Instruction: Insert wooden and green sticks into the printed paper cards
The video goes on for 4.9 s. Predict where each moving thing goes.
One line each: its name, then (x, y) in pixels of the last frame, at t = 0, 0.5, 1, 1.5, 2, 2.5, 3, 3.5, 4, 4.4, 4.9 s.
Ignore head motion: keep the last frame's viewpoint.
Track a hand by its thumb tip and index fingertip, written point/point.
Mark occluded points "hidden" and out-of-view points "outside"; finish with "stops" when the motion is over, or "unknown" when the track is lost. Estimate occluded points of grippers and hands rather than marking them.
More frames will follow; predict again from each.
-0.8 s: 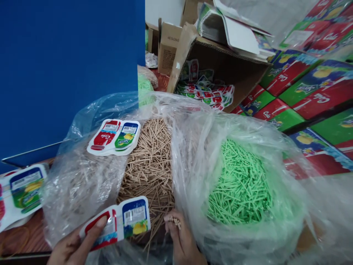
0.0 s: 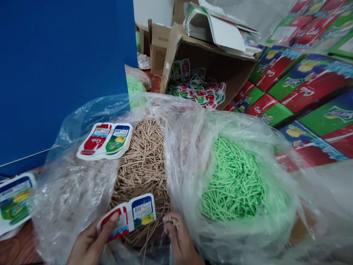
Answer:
red and green printed card pouch: (129, 218) (129, 217) (121, 206) (107, 205) (112, 214) (139, 216) (154, 226) (160, 231) (158, 246) (157, 249) (156, 264)
bunch of wooden sticks: (174, 222) (172, 221) (171, 222) (167, 213) (160, 206) (182, 200) (166, 209) (155, 208) (152, 219) (152, 236) (139, 257)
left hand: (121, 220)/(122, 213) (120, 217)/(122, 212) (114, 212)/(115, 206) (94, 210)/(100, 205) (96, 220)/(105, 213) (134, 218)/(135, 224) (153, 228)/(150, 229) (157, 231)/(153, 237) (148, 232)/(153, 238) (142, 249)/(158, 251) (144, 252)/(160, 248)
right hand: (171, 222)/(161, 220) (171, 224)/(161, 220) (170, 224)/(160, 221) (166, 215)/(158, 216) (157, 204)/(153, 209) (180, 192)/(176, 190) (162, 196)/(156, 202) (150, 195)/(148, 199) (145, 222)/(133, 226) (144, 245)/(135, 249) (141, 241)/(136, 247)

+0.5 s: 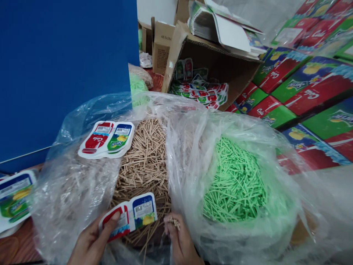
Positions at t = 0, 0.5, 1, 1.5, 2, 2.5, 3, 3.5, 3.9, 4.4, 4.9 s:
red and green printed card pouch: (130, 217) (122, 206) (109, 205) (113, 214) (141, 216) (156, 226) (161, 232) (160, 247) (160, 250) (158, 264) outside
bunch of wooden sticks: (173, 222) (172, 222) (168, 214) (162, 206) (185, 201) (169, 210) (158, 208) (155, 220) (155, 237) (143, 259) (144, 245)
left hand: (121, 217)/(123, 211) (116, 211)/(117, 205) (96, 210)/(101, 204) (98, 219)/(106, 212) (136, 218)/(137, 224) (155, 228)/(151, 230) (159, 231)/(155, 237) (150, 233)/(155, 238) (144, 250)/(160, 252) (147, 253)/(162, 249) (148, 247)/(164, 239)
right hand: (172, 224)/(162, 220) (171, 224)/(161, 221) (168, 215)/(159, 216) (159, 204)/(154, 209) (183, 193)/(178, 190) (166, 197)/(158, 202) (153, 195)/(150, 199) (148, 223)/(136, 227) (147, 246)/(138, 250) (145, 243)/(140, 249) (143, 235)/(134, 237)

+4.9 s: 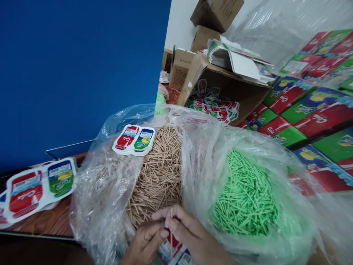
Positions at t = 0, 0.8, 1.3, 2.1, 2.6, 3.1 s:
red and green printed card pouch: (176, 252) (176, 234) (182, 214) (190, 232) (189, 221) (184, 220)
bunch of wooden sticks: (170, 222) (168, 213) (174, 202) hidden hidden hidden
left hand: (167, 231)/(180, 229) (156, 218)/(166, 209) (162, 206)/(173, 200) (181, 208)/(186, 207) (182, 194)/(184, 197) (183, 201)/(183, 198)
right hand: (170, 213)/(160, 217) (187, 231)/(179, 227) (197, 218)/(191, 216) (198, 219)/(188, 205) (198, 212)/(187, 200) (185, 211)/(178, 214)

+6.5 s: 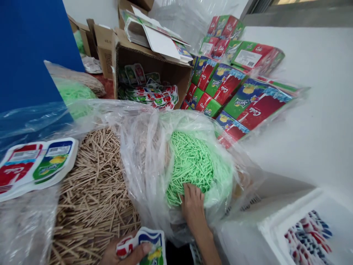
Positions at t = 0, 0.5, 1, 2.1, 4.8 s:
red and green printed card pouch: hidden hidden (157, 225) (189, 224) (183, 189)
bunch of green sticks: hidden hidden (193, 172) (189, 181) hidden
right hand: (184, 193)/(182, 184) (187, 194)/(181, 189) (189, 173)/(184, 179) (186, 181)/(180, 179) unknown

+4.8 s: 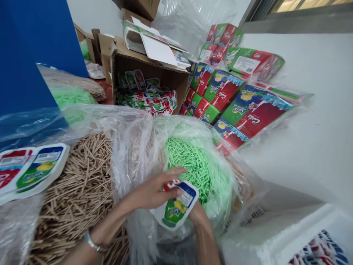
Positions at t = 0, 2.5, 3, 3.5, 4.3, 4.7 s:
red and green printed card pouch: (173, 204) hidden hidden (116, 251) (136, 242) (141, 244)
bunch of green sticks: hidden (184, 211) (184, 212) (182, 196) (164, 219) (162, 215)

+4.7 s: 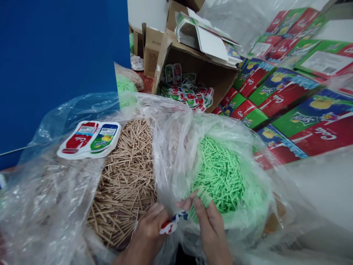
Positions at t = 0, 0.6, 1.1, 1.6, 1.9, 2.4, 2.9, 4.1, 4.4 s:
red and green printed card pouch: (174, 222) (169, 219) (168, 225) (167, 219) (166, 220) (160, 223) (149, 215) (140, 205) (120, 195)
bunch of green sticks: (200, 204) (196, 210) (191, 209) (191, 206) (191, 207) (183, 214) hidden hidden hidden
left hand: (171, 217)/(172, 226) (172, 216)/(168, 221) (172, 217)/(169, 219) (171, 216)/(169, 223) (171, 218)/(169, 223) (168, 220)/(166, 220) (157, 215)/(152, 220) (132, 198)/(135, 194) (107, 191)/(109, 189)
right hand: (195, 198)/(185, 203) (192, 208)/(186, 207) (188, 206)/(178, 206) (188, 198)/(176, 199) (190, 202)/(180, 202) (176, 217)/(164, 206) (166, 222)/(156, 217) (154, 196)/(151, 186) (131, 186)/(132, 184)

